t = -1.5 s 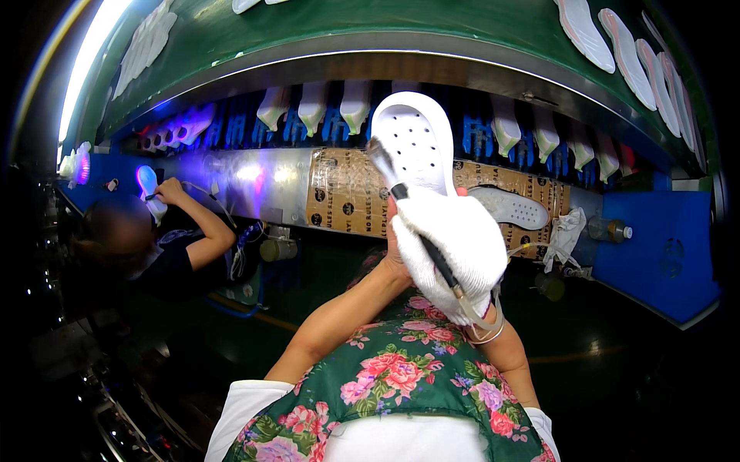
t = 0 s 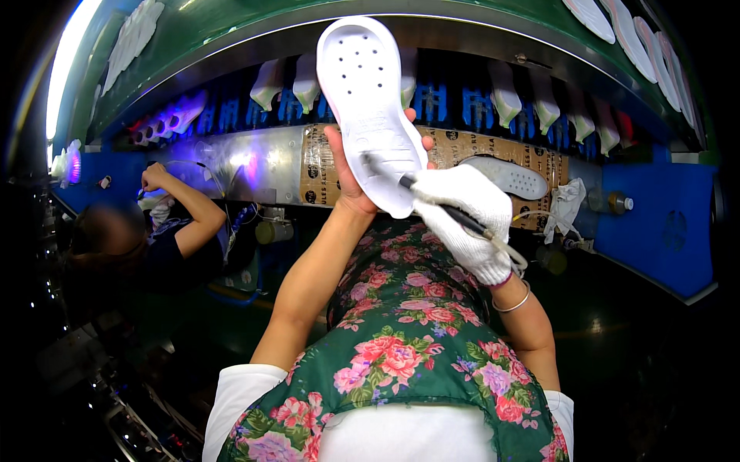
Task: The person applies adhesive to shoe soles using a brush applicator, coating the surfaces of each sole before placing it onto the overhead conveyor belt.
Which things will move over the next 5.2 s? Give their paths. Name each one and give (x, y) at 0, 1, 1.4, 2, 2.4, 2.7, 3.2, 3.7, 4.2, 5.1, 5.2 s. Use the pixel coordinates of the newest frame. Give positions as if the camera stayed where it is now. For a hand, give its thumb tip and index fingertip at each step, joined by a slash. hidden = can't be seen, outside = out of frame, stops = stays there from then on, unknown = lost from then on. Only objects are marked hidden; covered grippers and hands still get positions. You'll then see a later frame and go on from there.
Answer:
adhesive brush with hose: (430, 196) (409, 244) (430, 211) (500, 200) (474, 211) (468, 213) (466, 216) (523, 197) (412, 192) (359, 198) (391, 164)
white shoe sole: (370, 115) (442, 121) (430, 110) (395, 131) outside stops
white shoe sole: hidden hidden hidden outside hidden hidden hidden (353, 39) (378, 248) (361, 198) (353, 196)
left hand: (316, 129)/(403, 108) (350, 101)/(442, 108) (348, 98)/(430, 99) (315, 151)/(411, 114) outside outside outside (243, 29)/(232, 11) (346, 178)/(382, 176) (310, 172)/(382, 149) (296, 174)/(383, 150)
right hand: (416, 214)/(413, 196) (410, 255)/(407, 240) (421, 231)/(420, 214) (494, 210)/(497, 194) (479, 213)/(481, 199) (472, 215)/(474, 202) (470, 215)/(471, 203) (537, 205)/(533, 194) (417, 201)/(412, 176) (365, 203)/(356, 188) (382, 181)/(379, 160)

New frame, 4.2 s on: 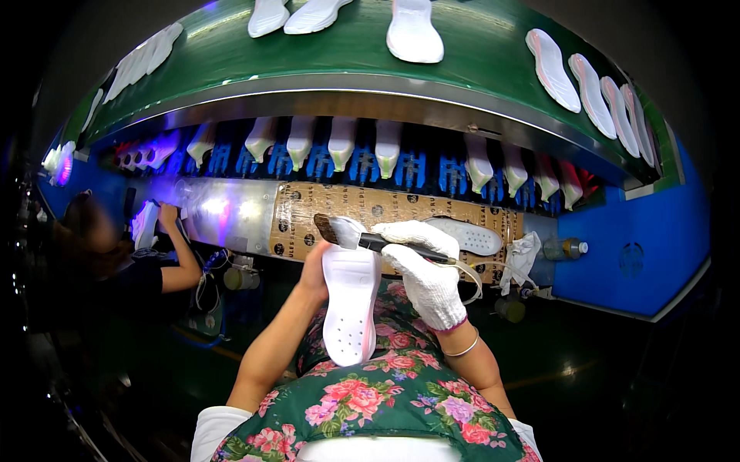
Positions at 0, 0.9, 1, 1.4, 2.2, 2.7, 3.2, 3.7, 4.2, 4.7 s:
adhesive brush with hose: (384, 244) (339, 247) (368, 219) (352, 226) (319, 283) (328, 276) (315, 282) (327, 278) (353, 254) (385, 218)
white shoe sole: (350, 295) (338, 249) (332, 246) (318, 225) (277, 198) (298, 192) (330, 209) (345, 235) (344, 211) (361, 221)
left hand: (323, 230)/(355, 231) (292, 222)/(358, 206) (280, 222)/(359, 207) (266, 204)/(335, 184) (231, 197)/(301, 182) (249, 170)/(330, 165) (297, 167)/(365, 197) (367, 195)/(358, 219) (349, 163)/(373, 196) (352, 213)/(372, 205)
right hand: (388, 252)/(385, 231) (344, 252)/(338, 238) (359, 233)/(359, 216) (347, 246)/(341, 232) (325, 288)/(310, 280) (326, 288)/(315, 276) (327, 298)/(308, 290) (331, 291)/(319, 282) (361, 262)/(358, 244) (385, 225)/(384, 210)

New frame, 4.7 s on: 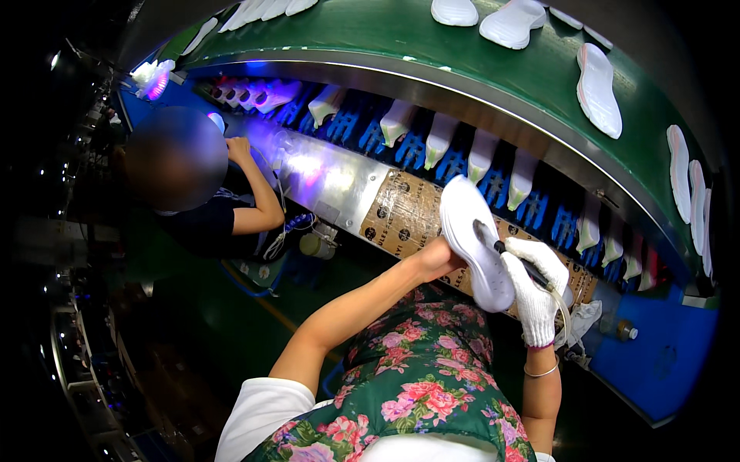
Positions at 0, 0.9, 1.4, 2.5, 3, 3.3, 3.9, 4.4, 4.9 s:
adhesive brush with hose: (509, 254) (501, 251) (475, 261) (471, 276) (475, 287) (461, 301) (459, 290) (502, 247) (506, 269)
white shoe sole: (475, 244) (474, 251) (477, 224) (473, 195) (480, 198) (497, 200) (508, 210) (467, 221) (417, 98)
left hand: (469, 233)/(486, 231) (434, 240)/(488, 238) (432, 225)/(495, 225) (416, 183)/(492, 192) (429, 173)/(493, 198) (428, 164)/(505, 201) (448, 172)/(507, 201) (427, 192)/(478, 208) (324, 87)/(433, 77)
right hand: (506, 260)/(511, 246) (488, 271)/(498, 249) (480, 271)/(491, 254) (463, 290)/(470, 272) (467, 291)/(471, 278) (454, 310)/(458, 297) (452, 304)/(456, 292) (494, 252)/(498, 239) (504, 276)/(511, 261)

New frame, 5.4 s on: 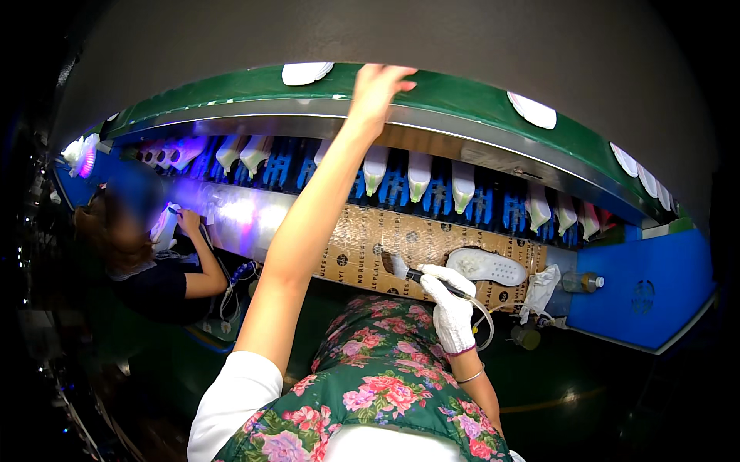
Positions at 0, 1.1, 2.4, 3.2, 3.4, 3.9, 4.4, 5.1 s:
adhesive brush with hose: (421, 277) (421, 279) (388, 277) (364, 307) (361, 299) (371, 300) (369, 302) (392, 296)
white shoe sole: hidden (373, 308) (383, 264) (337, 231) (333, 226) (332, 218) (384, 234) (402, 257)
left hand: (407, 59)/(409, 54) (355, 233)/(368, 237) (340, 244)/(397, 232) (293, 224)/(376, 247) (288, 220)/(370, 233) (284, 202)/(363, 202) (344, 193)/(407, 225) (421, 232)/(410, 248)
right hand: (424, 281)/(425, 268) (424, 286)/(424, 268) (388, 289)/(380, 280) (366, 315)/(356, 305) (362, 307)/(353, 299) (367, 308)/(363, 299) (374, 324)/(364, 314) (392, 309)/(388, 300)

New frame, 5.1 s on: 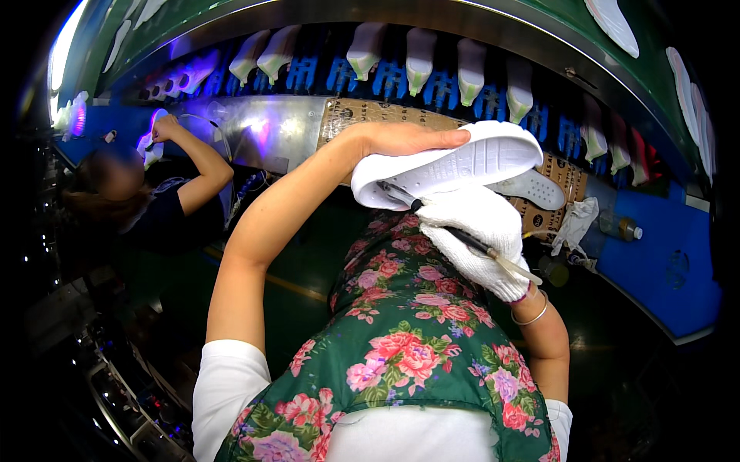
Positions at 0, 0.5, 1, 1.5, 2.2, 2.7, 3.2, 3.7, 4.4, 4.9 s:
adhesive brush with hose: (434, 216) (438, 214) (499, 169) (483, 198) (486, 188) (490, 168) (447, 179) (459, 189) (458, 200) (427, 251)
white shoe sole: (446, 165) (447, 158) (437, 131) (452, 165) (448, 160) (457, 155) (449, 122) (431, 114) (435, 105) (478, 117)
left hand: (472, 135)/(451, 154) (489, 134)/(459, 142) (409, 89)/(475, 128) (434, 159)/(450, 148) (382, 147)/(455, 134) (396, 150)/(463, 138) (385, 131)/(464, 123) (365, 116)/(450, 110) (352, 105)/(436, 87) (349, 93)/(464, 104)
right hand: (432, 233)/(428, 221) (434, 228)/(433, 212) (504, 172)/(508, 150) (466, 201)/(469, 182) (476, 208)/(486, 186) (484, 188)/(500, 162) (444, 194)/(445, 172) (453, 198)/(459, 181) (447, 217)/(448, 198) (423, 264)/(420, 252)

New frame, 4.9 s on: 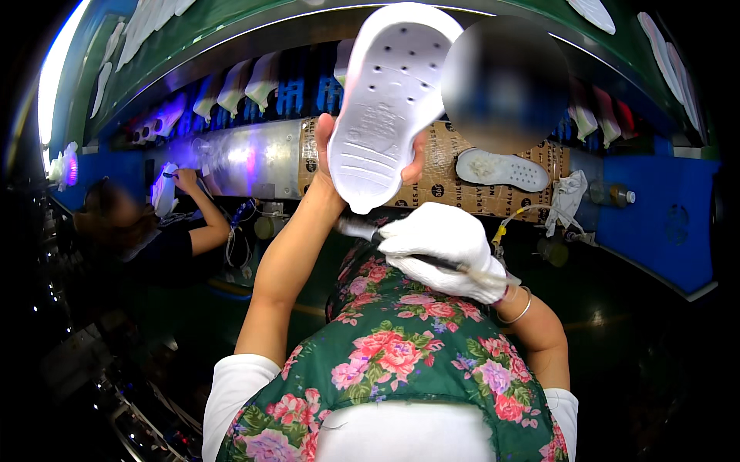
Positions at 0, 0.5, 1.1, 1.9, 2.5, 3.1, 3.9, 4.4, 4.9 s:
adhesive brush with hose: (399, 246) (397, 253) (415, 225) (518, 201) (489, 202) (482, 197) (475, 199) (477, 197) (495, 188)
white shoe sole: (387, 107) (415, 131) (394, 112) outside outside stops
white shoe sole: hidden hidden hidden outside outside outside outside outside (270, 110)
left hand: (305, 112)/(412, 100) (335, 104)/(435, 116) (337, 95)/(424, 103) outside outside outside outside outside (185, 147)/(172, 138)
right hand: (399, 260)/(390, 248) (401, 263)/(390, 252) (412, 238)/(411, 221) (517, 206)/(522, 192) (488, 206)/(491, 193) (482, 198)/(484, 186) (478, 200)/(480, 186) (479, 198)/(482, 185) (504, 188)/(500, 175)

